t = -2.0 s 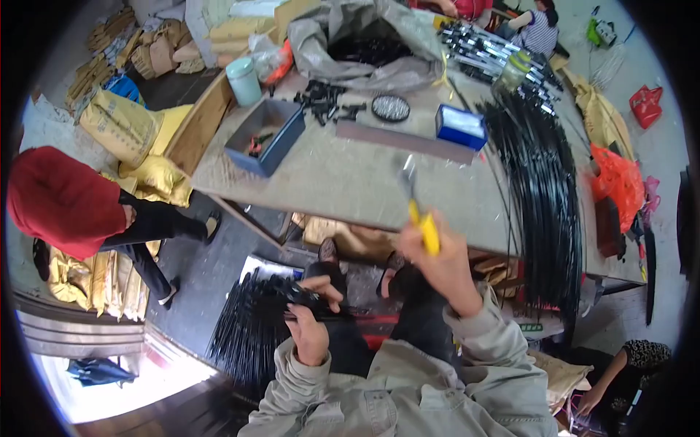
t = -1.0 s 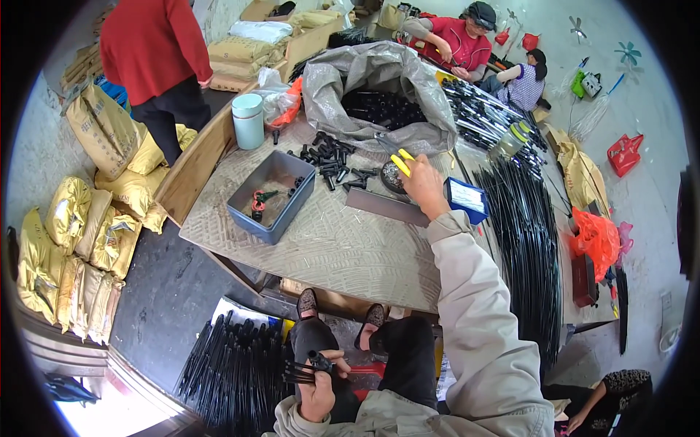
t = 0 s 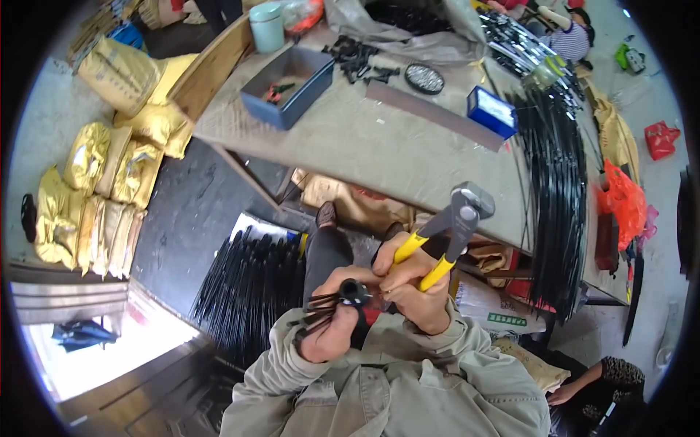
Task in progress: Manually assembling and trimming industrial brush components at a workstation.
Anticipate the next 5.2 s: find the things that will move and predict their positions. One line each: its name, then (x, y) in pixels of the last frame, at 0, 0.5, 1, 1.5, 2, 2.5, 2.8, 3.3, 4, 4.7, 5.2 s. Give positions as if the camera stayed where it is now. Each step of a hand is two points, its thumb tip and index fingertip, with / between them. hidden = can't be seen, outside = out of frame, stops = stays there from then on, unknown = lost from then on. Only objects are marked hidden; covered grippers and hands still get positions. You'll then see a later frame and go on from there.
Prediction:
yellow-handled pliers: (440, 243) (449, 297) (439, 295) (414, 315) (418, 307) (399, 309) (421, 336) (429, 254) (451, 160) stops
bundle of thin black ribs: (339, 300) (355, 341) (346, 346) (332, 328) (329, 325) (316, 322) (324, 341) (331, 296) (315, 296) (398, 295) (391, 326)
left hand: (344, 294)/(367, 274) (370, 349)/(377, 309) (367, 355)/(375, 312) (345, 334)/(358, 302) (342, 331)/(365, 300) (334, 333)/(349, 291) (336, 352)/(365, 317) (353, 306)/(353, 278) (188, 260)/(206, 251) (411, 311)/(414, 277) (381, 330)/(393, 316)
right hand: (383, 291)/(387, 285) (379, 335)/(386, 327) (371, 337)/(376, 328) (445, 311)/(437, 303) (450, 297)/(436, 274) (425, 313)/(419, 301) (448, 351)/(431, 341) (435, 268)/(434, 254) (378, 350)/(359, 324) (378, 307)/(377, 291) (406, 318)/(404, 306)

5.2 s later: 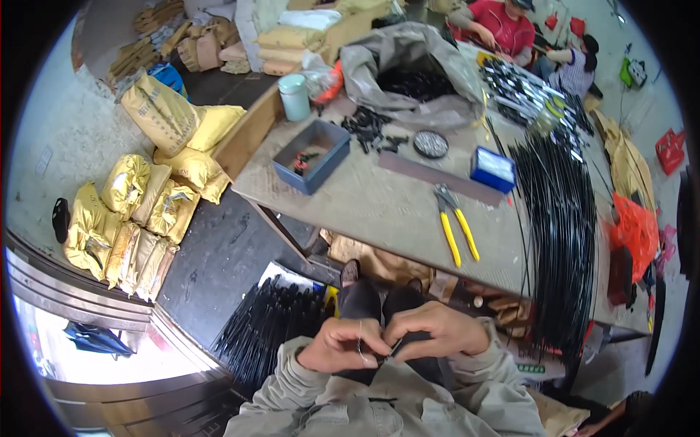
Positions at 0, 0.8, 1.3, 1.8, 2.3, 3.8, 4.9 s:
bundle of thin black ribs: (382, 356) (340, 317) (382, 292) (409, 292) (401, 285) (367, 333) (370, 331)
black plastic tubular cap: hidden hidden (387, 269) (414, 280) (400, 278) (361, 329) (358, 323)
left hand: (373, 359)/(383, 348) (356, 327)/(358, 313) (398, 302)/(390, 284) (419, 298)/(411, 285) (405, 297)/(397, 280) (354, 339)/(360, 321) (348, 328)/(350, 314)
right hand: (394, 350)/(394, 340) (312, 178)/(309, 175) (393, 268)/(385, 266) (417, 277)/(418, 271) (406, 287)/(407, 271) (371, 352)/(383, 332) (361, 332)/(371, 314)

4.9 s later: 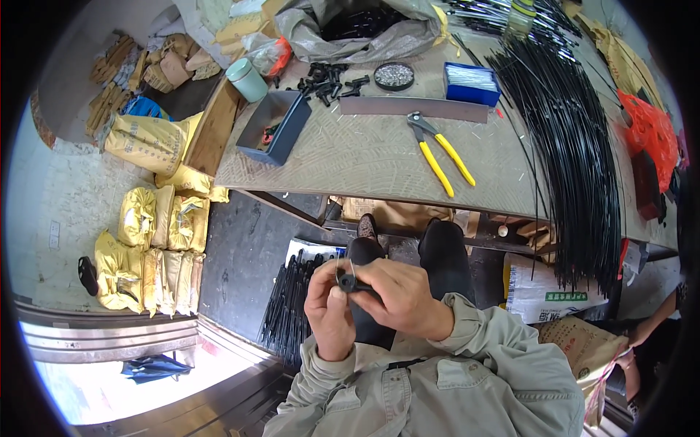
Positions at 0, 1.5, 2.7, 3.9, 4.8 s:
yellow-handled pliers: (436, 150) (436, 150) (473, 181) (416, 287) (438, 342)
bundle of thin black ribs: (363, 288) (372, 327) (334, 304) (356, 301) (385, 343)
black plastic tubular cap: (348, 282) (354, 326) (328, 298) (345, 299) (374, 344)
left hand: (336, 288)/(340, 273) (379, 329)/(368, 309) (312, 315)/(355, 301) (335, 315)/(366, 277) (389, 379)/(410, 323)
right hand: (355, 291)/(357, 270) (373, 315)/(363, 306) (456, 215)/(456, 200) (438, 270)/(437, 260) (486, 375)/(452, 355)

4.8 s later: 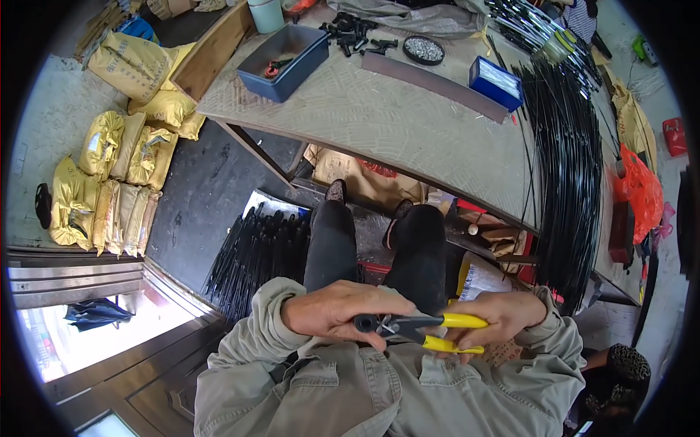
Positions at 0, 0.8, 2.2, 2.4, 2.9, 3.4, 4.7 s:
yellow-handled pliers: (429, 330) (411, 292) (432, 41) (430, 40) (441, 36) (446, 34) (411, 225)
bundle of thin black ribs: (376, 324) (365, 294) (322, 252) (321, 243) (319, 240) (319, 253) (339, 274)
black plastic tubular cap: (364, 323) (354, 292) (320, 248) (319, 239) (317, 236) (317, 248) (330, 269)
left hand: (374, 365)/(410, 305) (358, 310)/(377, 264) (304, 248)/(350, 239) (302, 239)/(349, 233) (298, 235)/(346, 230) (297, 248)/(346, 239) (310, 276)/(361, 250)
right hand: (471, 370)/(437, 345) (428, 297)/(418, 274) (435, 61)/(442, 56) (433, 57)/(440, 53) (434, 53)/(438, 50) (438, 51)/(443, 50) (350, 282)/(361, 262)

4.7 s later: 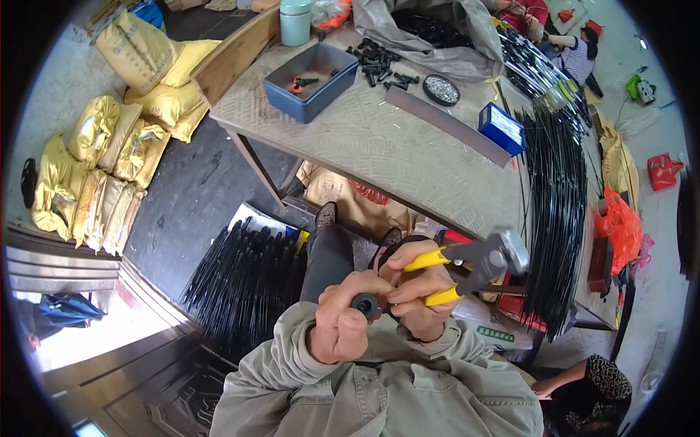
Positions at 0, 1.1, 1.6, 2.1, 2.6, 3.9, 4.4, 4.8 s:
yellow-handled pliers: (454, 271) (402, 266) (426, 271) (421, 270) (417, 271) (411, 258) (408, 296) (416, 293)
bundle of thin black ribs: (372, 309) (361, 306) (356, 308) (350, 307) (344, 307) (340, 304) (342, 298) (346, 304)
black plastic tubular cap: (364, 305) (355, 303) (352, 303) (346, 302) (339, 303) (335, 299) (335, 296) (340, 301)
left hand: (354, 313)/(388, 286) (344, 314)/(374, 282) (335, 310)/(371, 287) (329, 310)/(366, 284) (321, 310)/(358, 287) (325, 312)/(356, 284) stops
right hand: (381, 316)/(390, 298) (379, 283)/(387, 278) (358, 312)/(366, 301) (353, 310)/(363, 298) (349, 309)/(358, 297) (347, 309)/(351, 292) (430, 300)/(420, 290) (434, 294)/(433, 276)

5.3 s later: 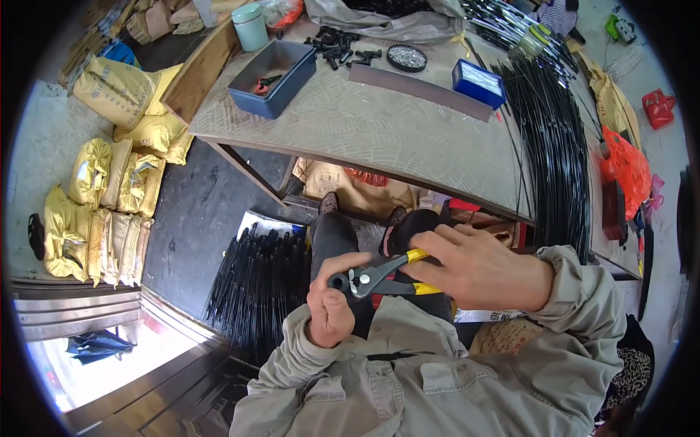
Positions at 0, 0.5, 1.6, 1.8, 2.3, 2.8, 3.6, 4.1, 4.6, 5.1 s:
yellow-handled pliers: (405, 273) (434, 289) (464, 134) stops
bundle of thin black ribs: (343, 285) (361, 296) hidden hidden hidden hidden hidden hidden hidden hidden
black plastic tubular cap: (337, 283) (353, 294) hidden hidden hidden hidden hidden hidden hidden hidden
left hand: (328, 294)/(358, 256) (344, 304)/(381, 273) (306, 251)/(290, 229) (372, 270)/(359, 244) (362, 248)/(364, 245) (332, 243)/(334, 243) (333, 249)/(332, 249) stops
right hand: (443, 281)/(424, 267) (457, 309)/(435, 297) (416, 282)/(407, 277) (384, 267)/(378, 253) (360, 281)/(362, 256) (382, 280)/(377, 268) (431, 221)/(425, 258) (433, 221)/(442, 263) (432, 216)/(428, 234) (432, 219)/(422, 214)

